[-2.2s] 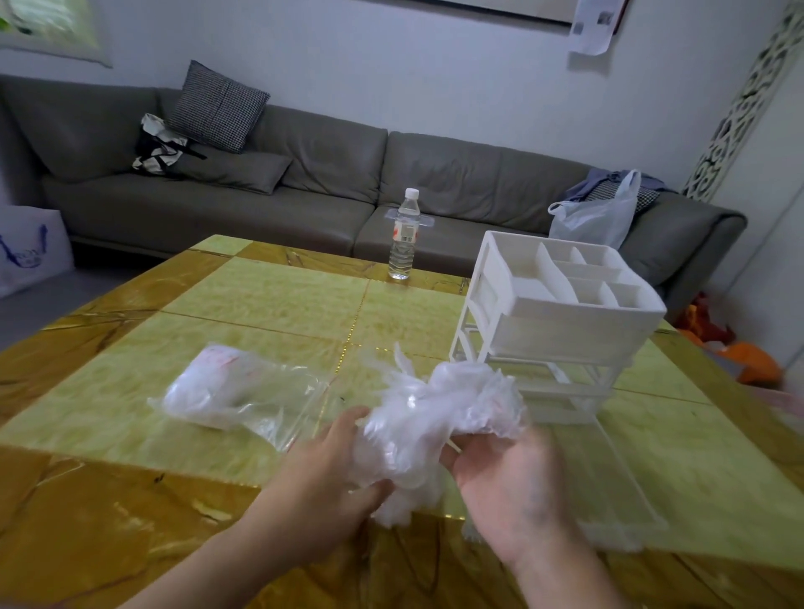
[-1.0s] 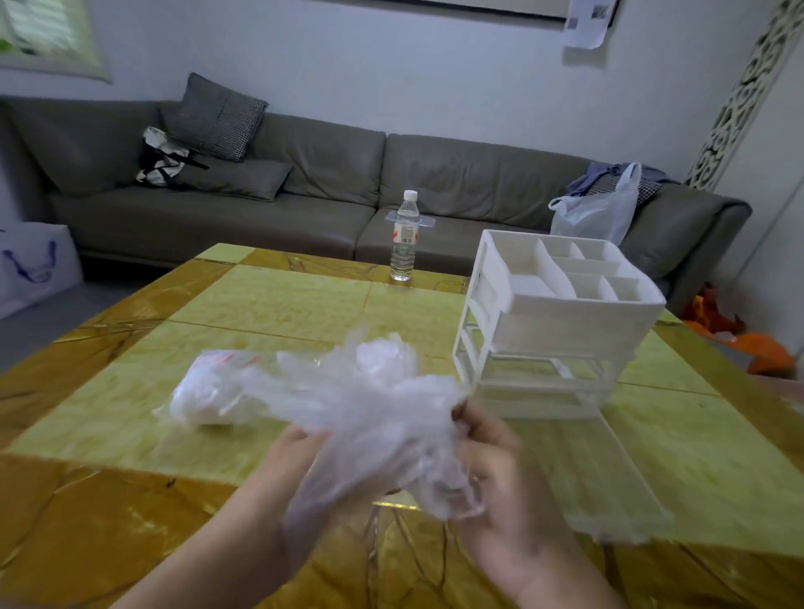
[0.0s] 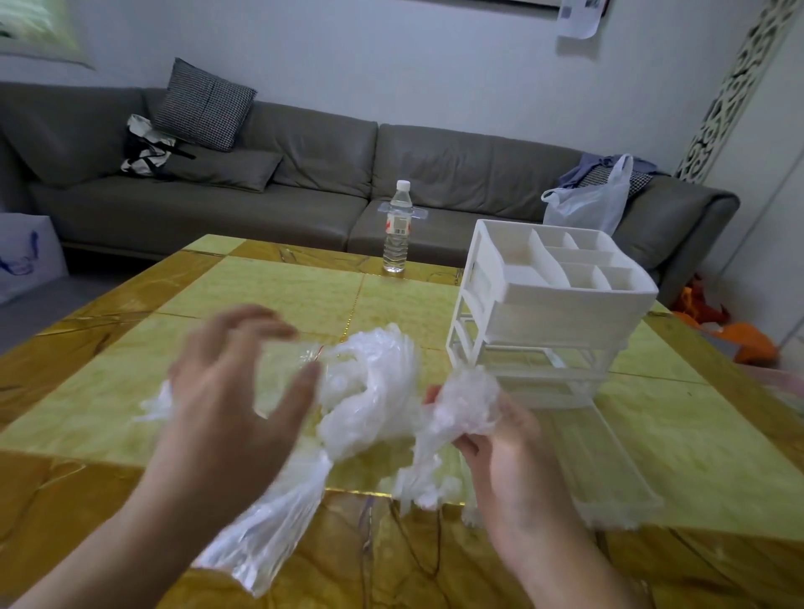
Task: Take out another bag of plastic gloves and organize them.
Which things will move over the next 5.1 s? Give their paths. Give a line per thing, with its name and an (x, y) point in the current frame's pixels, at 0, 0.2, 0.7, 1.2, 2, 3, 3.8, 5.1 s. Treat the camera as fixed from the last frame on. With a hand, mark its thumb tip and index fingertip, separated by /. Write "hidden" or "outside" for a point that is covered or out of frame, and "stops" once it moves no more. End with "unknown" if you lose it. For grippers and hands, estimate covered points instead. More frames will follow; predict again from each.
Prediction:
single clear plastic glove: (446, 427) (398, 439) (388, 475) (401, 480) (393, 472) (387, 451) (511, 454) (549, 487)
left hand: (328, 380)/(302, 334) (452, 461)/(422, 467) (374, 404)/(357, 437) (385, 412)/(371, 425) (347, 387)/(358, 396) (338, 371)/(348, 375) (498, 567)/(516, 544) (548, 518)/(546, 451)
right hand: (461, 399)/(438, 400) (416, 410)/(404, 424) (415, 426)/(417, 418) (424, 418)/(430, 426) (465, 405)/(461, 423) (488, 393)/(488, 427) (585, 411)/(579, 421) (574, 516)/(526, 447)

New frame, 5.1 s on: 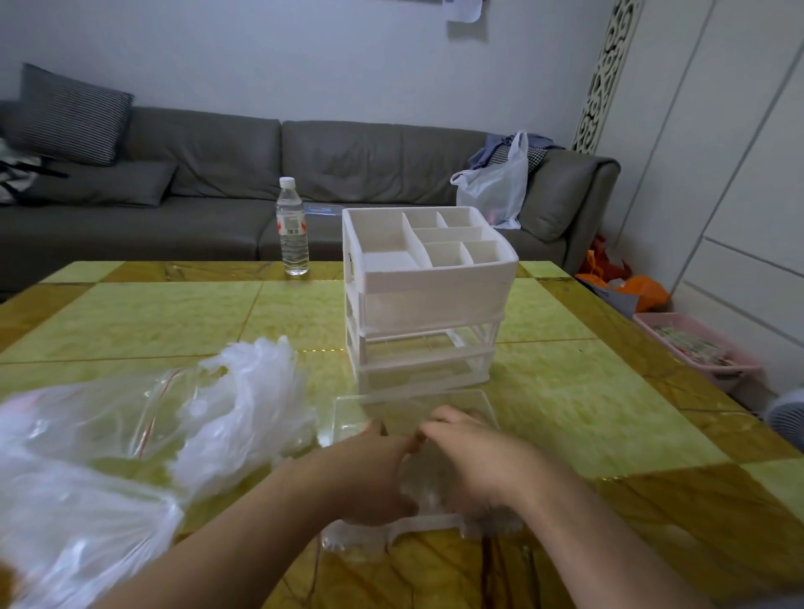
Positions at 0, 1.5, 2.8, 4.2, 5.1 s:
single clear plastic glove: (427, 475) (321, 487) stops
single clear plastic glove: hidden (246, 467) (318, 430) (287, 429) (271, 487)
left hand: (423, 509)/(429, 438) (222, 440)/(238, 470) (166, 415)/(169, 425) (225, 445)/(228, 469) (238, 488)/(239, 479)
right hand: (460, 498)/(416, 436) (261, 450)/(280, 442) (345, 418)/(342, 427) (352, 404)/(353, 420) (322, 433)/(332, 436)

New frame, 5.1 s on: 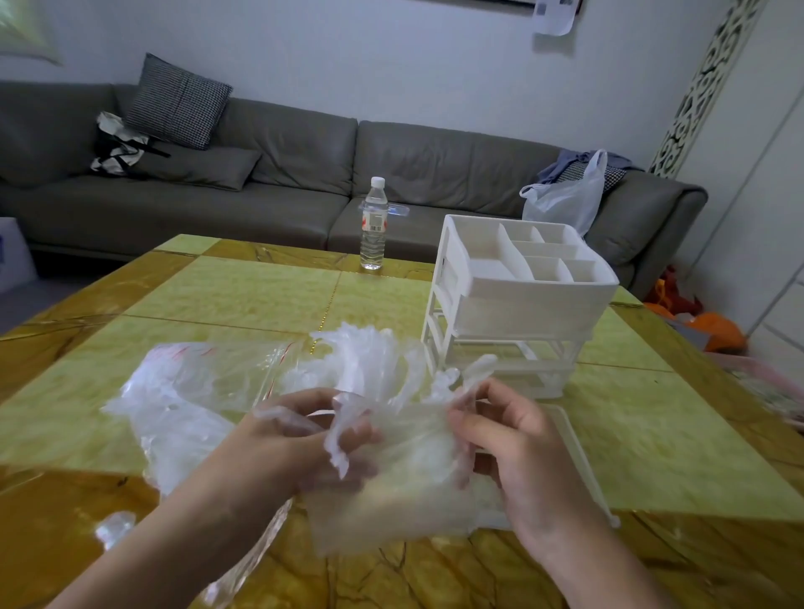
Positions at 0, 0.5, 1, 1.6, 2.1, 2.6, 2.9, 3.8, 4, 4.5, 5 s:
single clear plastic glove: (402, 458) (400, 465) (412, 492) (408, 424) (340, 503) (364, 453) (460, 435) (559, 466) (543, 483) (519, 471) (537, 468)
left hand: (384, 453)/(375, 446) (369, 410)/(375, 427) (380, 465)/(370, 470) (399, 415)/(385, 425) (337, 405)/(324, 376) (292, 373)/(291, 353) (359, 407)/(343, 382) (521, 488)/(482, 414) (527, 493)/(489, 416) (487, 488)/(501, 459) (341, 404)/(331, 401)
right hand: (442, 418)/(452, 422) (454, 415)/(461, 413) (485, 391)/(483, 405) (397, 445)/(399, 443) (390, 502)/(383, 491) (441, 447)/(444, 434) (532, 390)/(530, 403) (570, 441)/(566, 423) (536, 433)/(534, 424) (506, 471)/(506, 425) (495, 436)/(477, 425)

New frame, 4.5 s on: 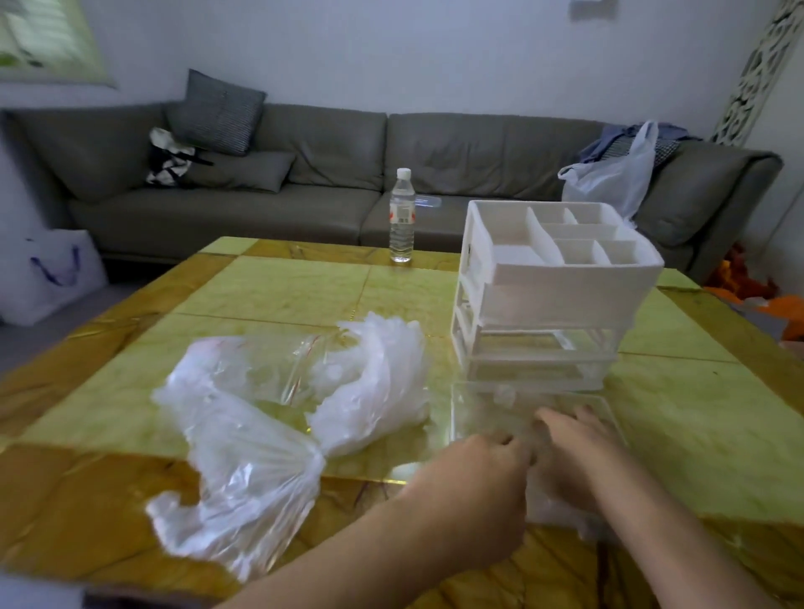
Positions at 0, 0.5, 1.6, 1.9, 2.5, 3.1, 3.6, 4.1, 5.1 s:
single clear plastic glove: (540, 465) (562, 457) stops
stack of clear plastic gloves: hidden hidden (360, 372) (369, 381) (411, 365) (396, 390) (373, 380) (379, 356) (373, 369)
left hand: (510, 481)/(526, 452) (361, 394)/(351, 392) (318, 391)/(321, 390) (347, 388)/(334, 382) (344, 355)/(335, 357) (355, 383)/(369, 386) (320, 372)/(327, 372) (333, 369)/(331, 371) (361, 387)/(352, 355)
right hand: (535, 465)/(537, 418) (520, 428)/(500, 417) (417, 402)/(416, 387) (386, 407)/(388, 390) (453, 367)/(448, 345) (419, 388)/(418, 375) (418, 393)/(433, 374) (478, 356)/(468, 358) (468, 347)/(431, 355)

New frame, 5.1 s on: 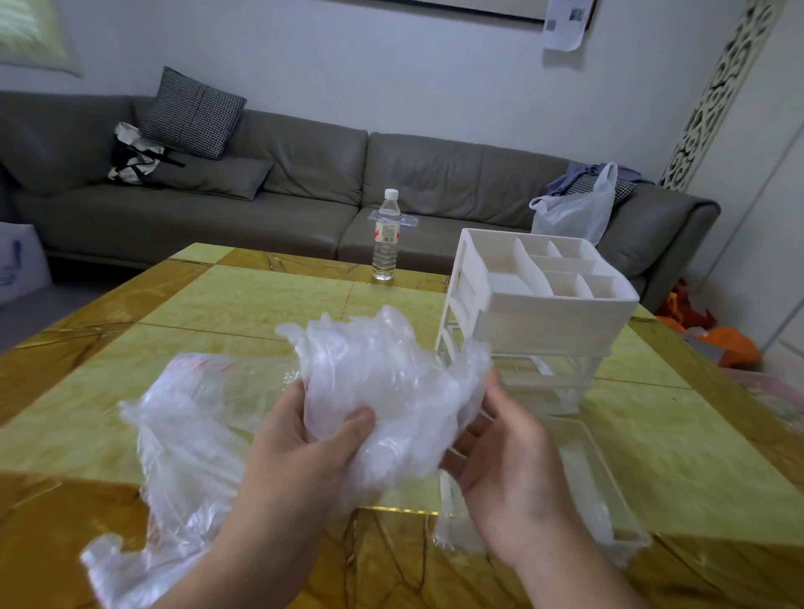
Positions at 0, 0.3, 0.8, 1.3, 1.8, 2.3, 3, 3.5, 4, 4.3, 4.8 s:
stack of clear plastic gloves: (383, 396) (393, 405) (424, 386) (424, 386) (429, 364) (406, 403) (393, 373) (383, 426) (386, 434) (385, 435) (375, 422)
left hand: (371, 413)/(361, 380) (384, 426)/(375, 381) (355, 388)/(381, 428) (329, 399)/(349, 344) (385, 451)/(398, 370) (397, 394)/(380, 387) (373, 423)/(369, 367) (372, 415)/(381, 410) (367, 412)/(381, 408) (364, 412)/(379, 409) (346, 399)/(361, 392)
right hand: (475, 375)/(440, 383) (409, 431)/(405, 411) (448, 413)/(441, 392) (462, 409)/(466, 400) (443, 412)/(446, 393) (435, 413)/(434, 413) (441, 396)/(404, 405) (430, 428)/(429, 416) (456, 393)/(444, 408) (466, 405)/(457, 397) (452, 402)/(498, 376)

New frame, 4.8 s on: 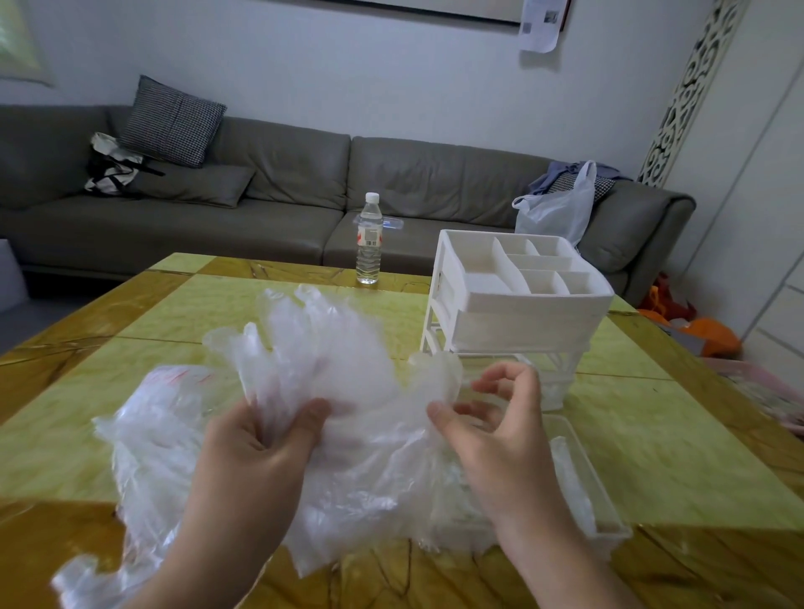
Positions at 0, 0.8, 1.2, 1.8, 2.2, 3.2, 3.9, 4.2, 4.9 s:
stack of clear plastic gloves: (352, 427) (361, 427) (353, 423) (354, 418) (360, 428) (424, 412) (490, 450) (494, 471) (518, 489)
left hand: (322, 406)/(337, 398) (337, 410)/(350, 421) (328, 401)/(344, 418) (329, 404)/(351, 404) (334, 409)/(348, 399) (319, 382)/(330, 372) (403, 459)/(417, 456) (482, 474)/(509, 469) (508, 507)/(499, 445)
right hand: (430, 404)/(474, 376) (411, 424)/(425, 429) (433, 413)/(457, 400) (423, 399)/(426, 393) (449, 385)/(442, 397) (466, 396)/(469, 391) (549, 500)/(535, 492) (549, 512)/(547, 504) (527, 454)/(527, 457)

